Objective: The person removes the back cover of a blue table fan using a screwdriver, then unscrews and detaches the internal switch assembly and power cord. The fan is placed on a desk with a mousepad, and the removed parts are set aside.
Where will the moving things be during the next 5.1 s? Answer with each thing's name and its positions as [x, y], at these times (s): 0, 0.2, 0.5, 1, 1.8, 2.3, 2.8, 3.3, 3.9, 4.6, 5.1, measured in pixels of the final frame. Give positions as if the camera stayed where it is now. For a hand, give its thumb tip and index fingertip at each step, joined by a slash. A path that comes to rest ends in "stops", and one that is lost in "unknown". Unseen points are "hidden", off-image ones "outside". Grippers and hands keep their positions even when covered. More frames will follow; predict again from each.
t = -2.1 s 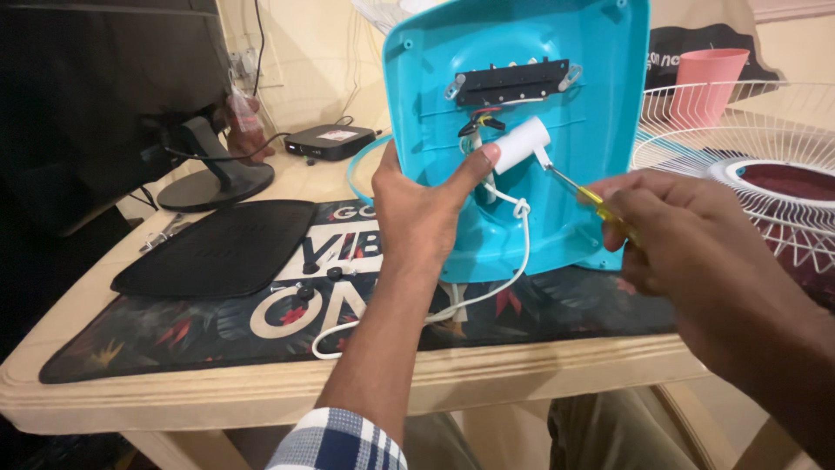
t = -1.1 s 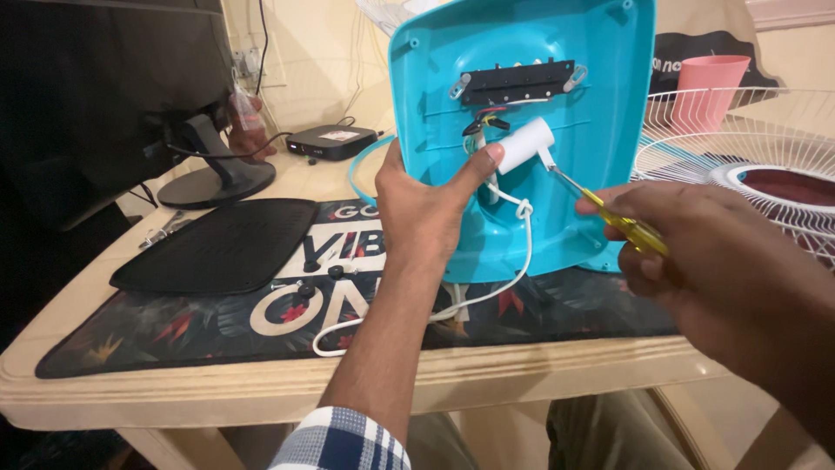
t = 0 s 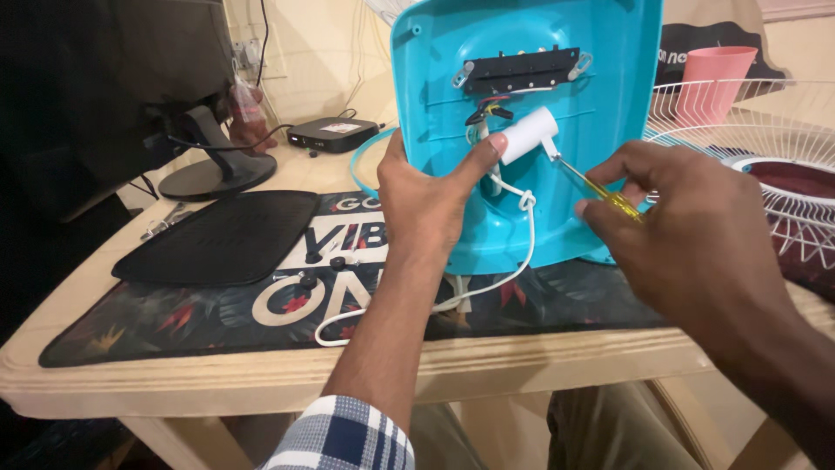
yellow-handled screwdriver: [616, 201] [600, 189] [621, 221] [616, 196] [603, 176] [581, 153] [585, 155] [583, 146] [572, 145] [560, 172] [484, 183]
small metal screw: [556, 158] [555, 158] [555, 158] [555, 157] [555, 163] hidden hidden hidden hidden [492, 166] [439, 193]
left hand: [498, 142]/[459, 126] [500, 141]/[462, 123] [500, 140]/[459, 121] [499, 142]/[460, 123] [497, 142]/[457, 125] [495, 142]/[456, 130] [503, 144]/[448, 131] [536, 159]/[365, 88] [533, 165]/[376, 90] [488, 190]/[485, 143] [437, 201]/[433, 192]
right hand: [584, 207]/[601, 182] [600, 195]/[594, 201] [615, 193]/[590, 215] [596, 209]/[600, 191] [587, 193]/[593, 188] [547, 160]/[546, 183] [551, 179]/[561, 192] [551, 169]/[561, 188] [548, 161]/[577, 174] [522, 161]/[507, 174] [454, 190]/[464, 221]

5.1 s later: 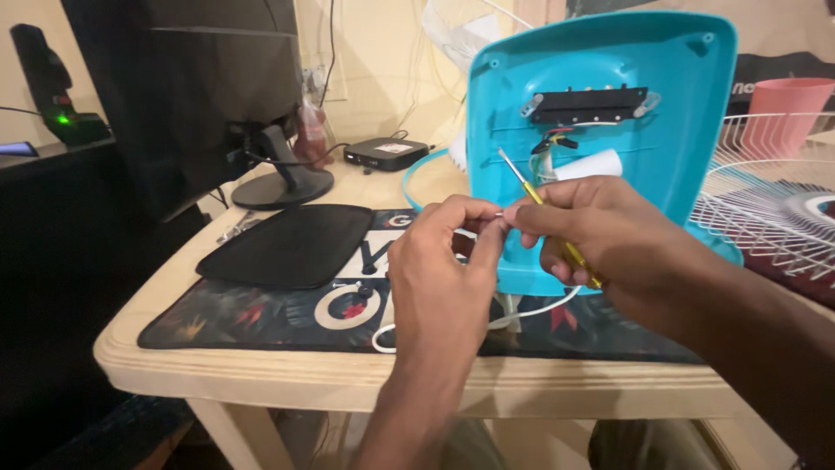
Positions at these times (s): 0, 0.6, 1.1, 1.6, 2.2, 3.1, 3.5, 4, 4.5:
blue table fan: [594, 150] [594, 150] [594, 150] [594, 150] [594, 150] [595, 145] [554, 152] [483, 155] [511, 151]
yellow-handled screwdriver: [541, 206] [558, 218] [512, 249] [524, 247] [724, 255] [700, 290] stops
small metal screw: [501, 214] [343, 262] [334, 301] hidden hidden hidden hidden hidden hidden
left hand: [501, 222]/[497, 214] [339, 266]/[334, 260] [327, 313]/[326, 308] [316, 291]/[311, 278] [507, 209]/[447, 182] [531, 158]/[513, 159] [492, 165]/[475, 172] [425, 162]/[419, 158] [443, 174]/[385, 163]
right hand: [515, 212]/[523, 242] [546, 242]/[534, 234] [503, 268]/[507, 270] [514, 267]/[519, 265] [720, 260]/[726, 244] [785, 232]/[808, 149] [764, 260]/[778, 247] [717, 231]/[743, 196] [597, 182]/[601, 137]

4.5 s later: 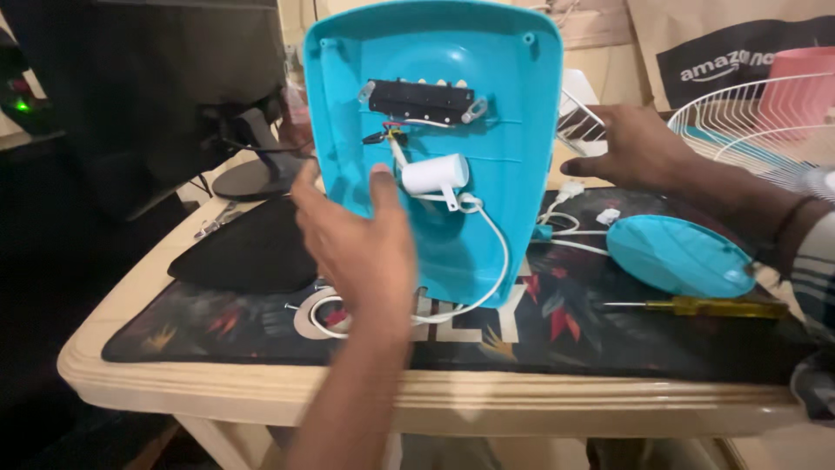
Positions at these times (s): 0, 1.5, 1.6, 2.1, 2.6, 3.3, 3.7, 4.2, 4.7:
blue table fan: [428, 154] [263, 178] [255, 176] [278, 183] [281, 192] [281, 206] [271, 196] [273, 183] [272, 182]
left hand: [376, 175]/[311, 165] [193, 195]/[154, 157] [180, 199]/[122, 149] [222, 225]/[101, 192] [225, 243]/[72, 213] [397, 156]/[321, 165] [352, 173]/[314, 147] [306, 191]/[279, 156] [291, 183]/[267, 155]
right hand: [565, 171]/[569, 120] [392, 211]/[369, 172] [376, 227]/[361, 189] [394, 260]/[372, 196] [437, 257]/[435, 193] [569, 127]/[582, 107] [532, 194]/[544, 143] [497, 219]/[511, 159] [511, 206]/[517, 179]

